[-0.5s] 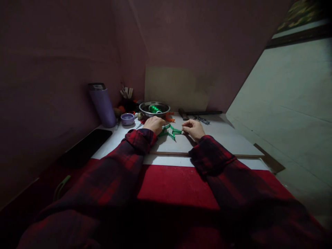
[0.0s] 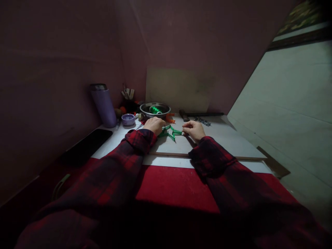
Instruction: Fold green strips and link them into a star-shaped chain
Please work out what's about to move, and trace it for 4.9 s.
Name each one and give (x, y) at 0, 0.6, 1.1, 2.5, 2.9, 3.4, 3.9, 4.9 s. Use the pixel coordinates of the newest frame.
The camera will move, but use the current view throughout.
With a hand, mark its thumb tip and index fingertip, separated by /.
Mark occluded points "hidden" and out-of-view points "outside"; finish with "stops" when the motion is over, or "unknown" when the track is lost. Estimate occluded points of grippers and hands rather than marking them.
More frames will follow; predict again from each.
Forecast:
right hand: (183, 129)/(183, 127) (184, 131)/(184, 131) (183, 131)/(182, 134) (184, 130)/(181, 129) (181, 129)/(182, 130) (181, 130)/(181, 130) (181, 130)/(181, 130) (185, 131)/(186, 134)

